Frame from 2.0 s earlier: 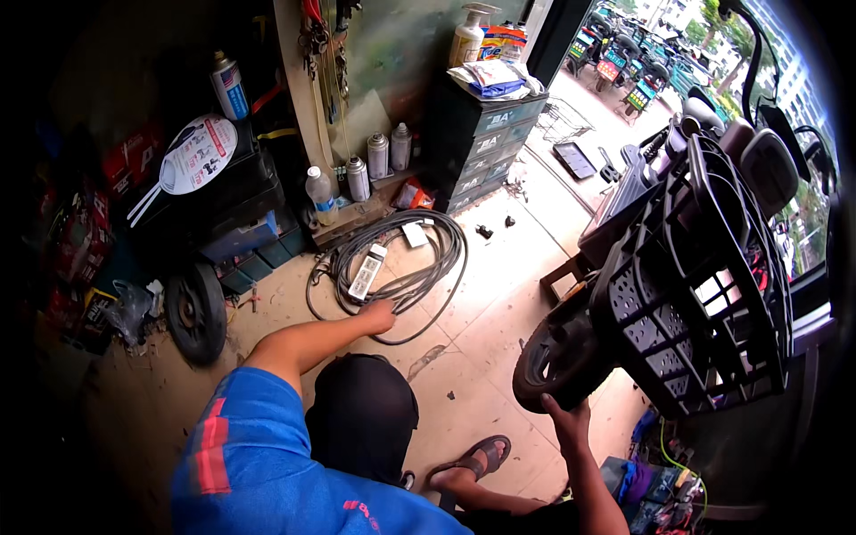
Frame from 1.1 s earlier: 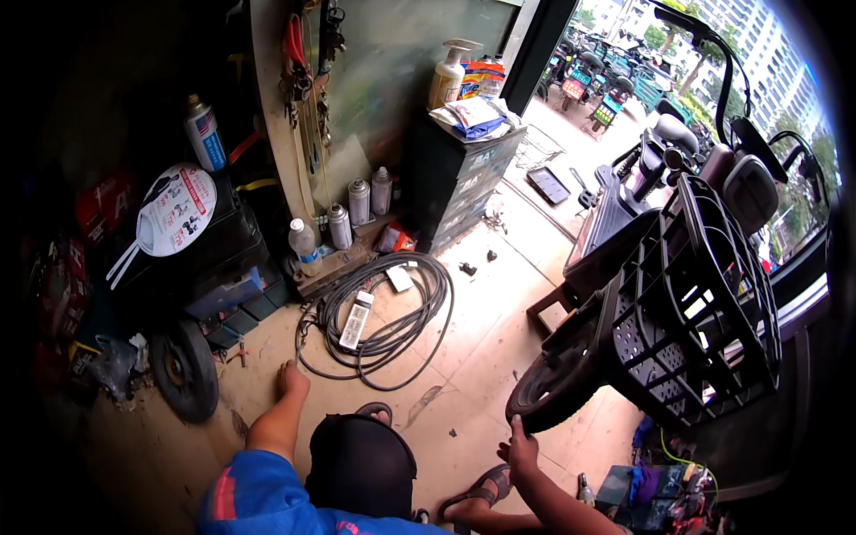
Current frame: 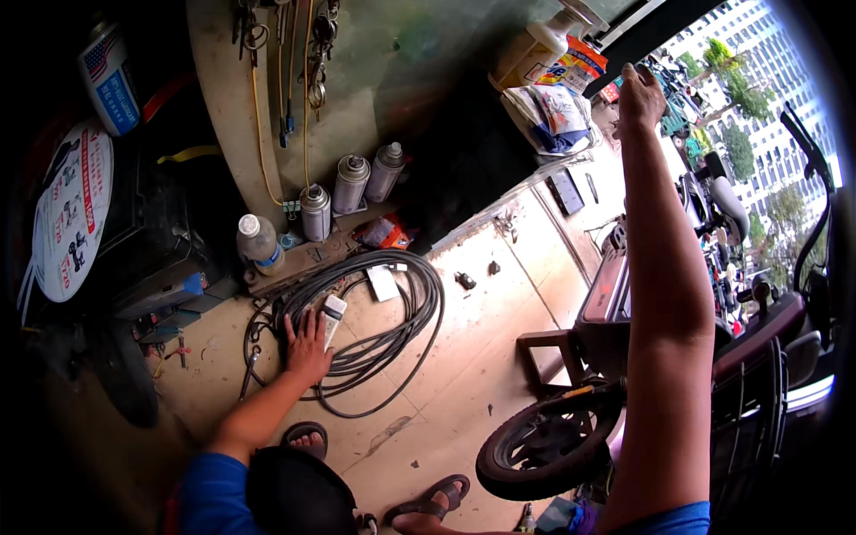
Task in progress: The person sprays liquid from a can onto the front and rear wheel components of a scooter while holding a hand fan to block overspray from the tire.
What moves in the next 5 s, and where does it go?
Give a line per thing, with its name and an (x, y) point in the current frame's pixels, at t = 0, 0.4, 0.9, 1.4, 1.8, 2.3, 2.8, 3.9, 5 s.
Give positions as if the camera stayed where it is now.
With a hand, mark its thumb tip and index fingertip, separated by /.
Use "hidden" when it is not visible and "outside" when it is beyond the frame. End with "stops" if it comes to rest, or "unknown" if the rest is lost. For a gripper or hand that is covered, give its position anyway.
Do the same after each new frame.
blue and white spray can: (600, 63) (600, 63) (615, 54) (597, 45) (596, 43) (585, 43) (605, 42) (577, 344) outside
left hand: (332, 351)/(319, 315) (333, 354)/(322, 317) (334, 354)/(324, 317) (333, 354)/(322, 317) (333, 354)/(322, 317) (332, 352)/(321, 317) (332, 353)/(320, 317) (340, 349)/(323, 310) outside
right hand: (624, 63)/(638, 69) (614, 58)/(603, 34) (627, 45)/(621, 31) (587, 44)/(589, 46) (579, 47)/(586, 48) (575, 50)/(576, 45) (623, 34)/(634, 37) (643, 282)/(592, 198) outside

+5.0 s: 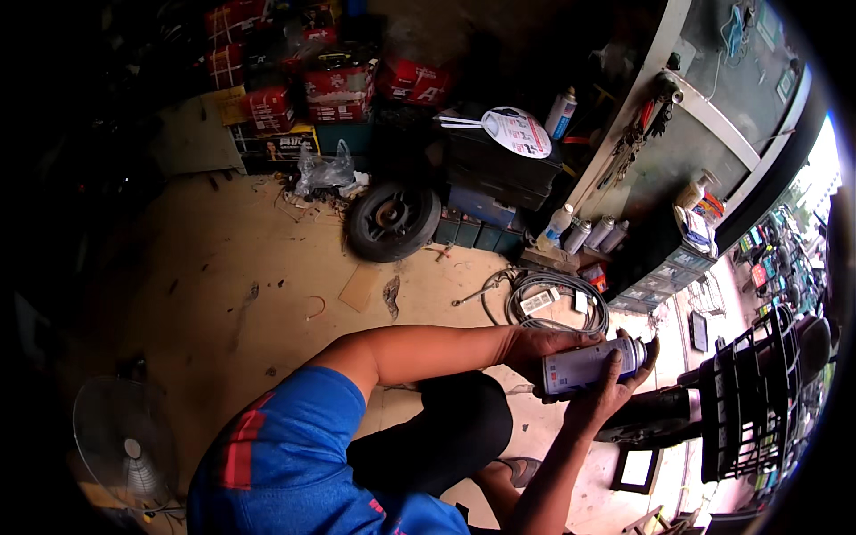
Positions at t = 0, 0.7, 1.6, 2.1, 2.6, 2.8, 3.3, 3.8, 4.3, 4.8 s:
blue and white spray can: (591, 365) (569, 495) (606, 468) (614, 463) (598, 483) (584, 442) (553, 463) (547, 472) (573, 484) (593, 491)
round printed hand fan: (515, 132) (515, 132) (507, 134) (505, 111) (507, 161) (585, 180) (653, 422) (653, 398) (659, 395) (659, 393)
left hand: (593, 334)/(602, 372) (480, 374)/(492, 396) (442, 123)/(449, 114) (435, 103)/(439, 94) (438, 234)/(445, 240) (487, 270)/(491, 279) (599, 398)/(593, 390) (622, 392)/(616, 383) (635, 389)/(630, 382) (616, 402)/(617, 403)
right hand: (620, 353)/(654, 340) (587, 479)/(628, 466) (598, 463)/(634, 431) (603, 462)/(641, 428) (602, 461)/(617, 457) (591, 422)/(609, 421) (566, 451)/(580, 451) (569, 467)/(573, 476) (597, 482)/(600, 492) (618, 487)/(625, 491)

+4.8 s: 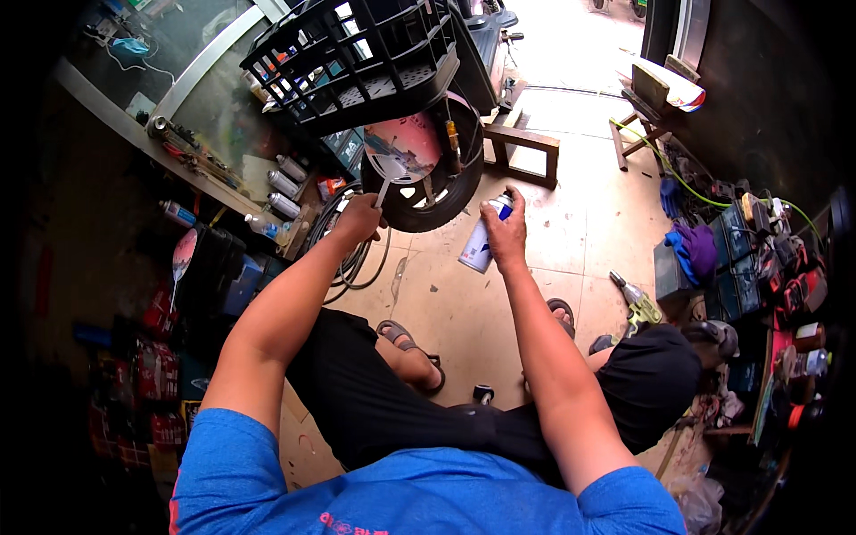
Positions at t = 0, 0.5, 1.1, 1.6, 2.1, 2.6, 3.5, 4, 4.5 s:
blue and white spray can: (486, 234) (471, 216) (453, 136) (449, 131) (462, 129) (478, 137) (451, 118) (452, 116) (465, 127)
round printed hand fan: (401, 147) (397, 151) (399, 163) (398, 164) (400, 166) (400, 169) stops
left hand: (376, 208)/(384, 204) (385, 199)/(392, 201) (395, 205)/(401, 213) (398, 206)/(403, 213) (398, 202)/(405, 207) (394, 202)/(401, 203) stops
right hand: (483, 204)/(508, 188) (461, 185)/(487, 162) (441, 136)/(453, 106) (442, 137)/(448, 107) (448, 121)/(458, 92) (458, 125)/(459, 98) (442, 126)/(443, 95) (446, 120)/(445, 90) (452, 122)/(455, 92)

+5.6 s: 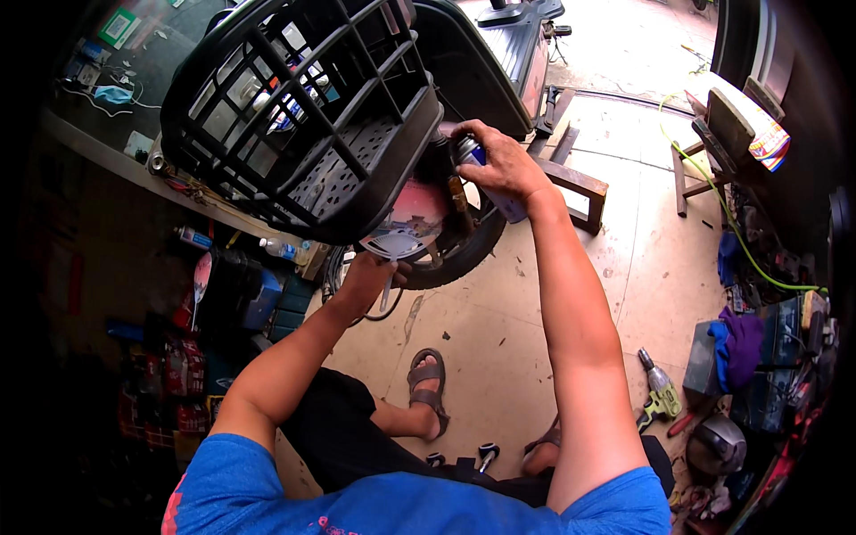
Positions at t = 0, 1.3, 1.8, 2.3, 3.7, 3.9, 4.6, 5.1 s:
blue and white spray can: (490, 179) (511, 242) (495, 262) (484, 271) (474, 243) (478, 260) (463, 241) (461, 232)
round printed hand fan: (405, 223) (407, 225) (406, 224) (409, 218) (416, 214) (415, 215) (424, 209) (424, 206)
left hand: (394, 262)/(403, 262) (397, 262)/(406, 259) (398, 264)/(407, 264) (407, 261)/(416, 258) (413, 262)/(422, 259) (416, 261)/(425, 258) (422, 260)/(432, 253) (425, 258)/(433, 256)
right hand: (464, 169)/(460, 132) (489, 229)/(490, 195) (478, 246)/(487, 216) (476, 249)/(499, 226) (465, 244)/(470, 214) (469, 256)/(477, 228) (457, 240)/(458, 210) (457, 229)/(450, 198)

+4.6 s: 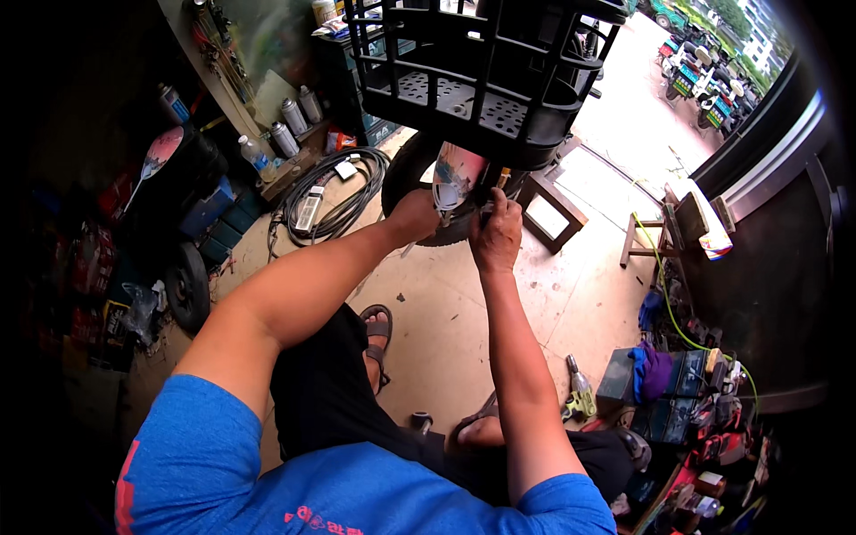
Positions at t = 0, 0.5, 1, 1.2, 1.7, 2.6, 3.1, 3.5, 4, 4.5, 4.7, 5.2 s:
blue and white spray can: (487, 214) (491, 206) (490, 217) (493, 217) (486, 227) (542, 223) (548, 246) (533, 240) (508, 234) (504, 223) (501, 221) (517, 194)
round printed hand fan: (456, 174) (460, 171) (470, 172) (468, 172) (469, 171) (459, 170) (432, 192) (415, 168) (398, 166) stops
left hand: (435, 217)/(444, 214) (442, 216)/(445, 217) (446, 216)/(450, 214) (444, 214)/(447, 214) (445, 216)/(449, 218) (441, 211)/(441, 212) (410, 206)/(414, 211) (404, 214)/(407, 219) (404, 225)/(404, 228) stops
right hand: (479, 211)/(496, 188) (487, 202)/(496, 175) (486, 215)/(494, 190) (485, 217)/(496, 190) (479, 225)/(491, 203) (539, 194)/(568, 183) (535, 220)/(549, 198) (521, 224)/(527, 200) (497, 225)/(503, 201) (495, 219)/(500, 194) (493, 218)/(498, 194) (510, 194)/(517, 168)

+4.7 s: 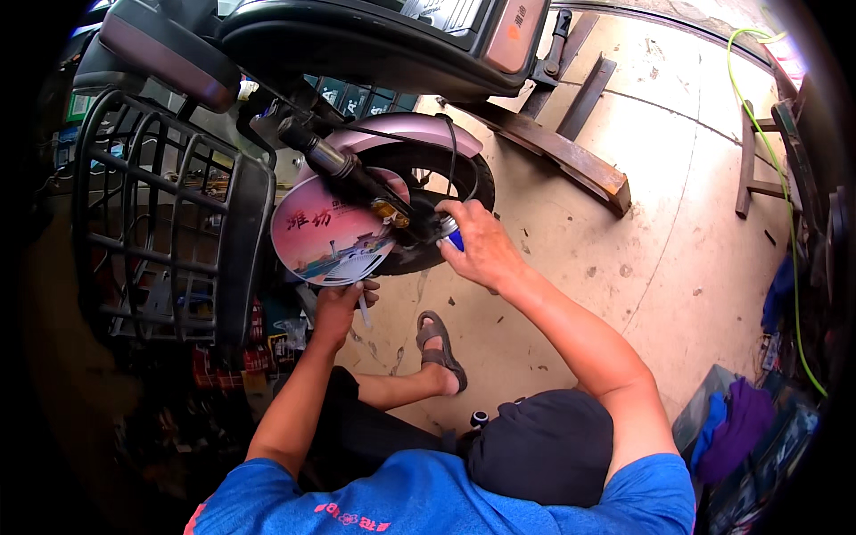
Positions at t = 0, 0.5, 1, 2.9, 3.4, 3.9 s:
blue and white spray can: (457, 241) (436, 217) (413, 197) (379, 205) (388, 200) (428, 210)
round printed hand fan: (336, 227) (340, 227) (339, 224) (342, 221) (353, 222) (353, 225)
right hand: (444, 243)/(443, 206) (424, 223)/(419, 182) (397, 204)/(391, 159) (371, 216)/(356, 166) (381, 205)/(363, 158) (418, 213)/(411, 169)

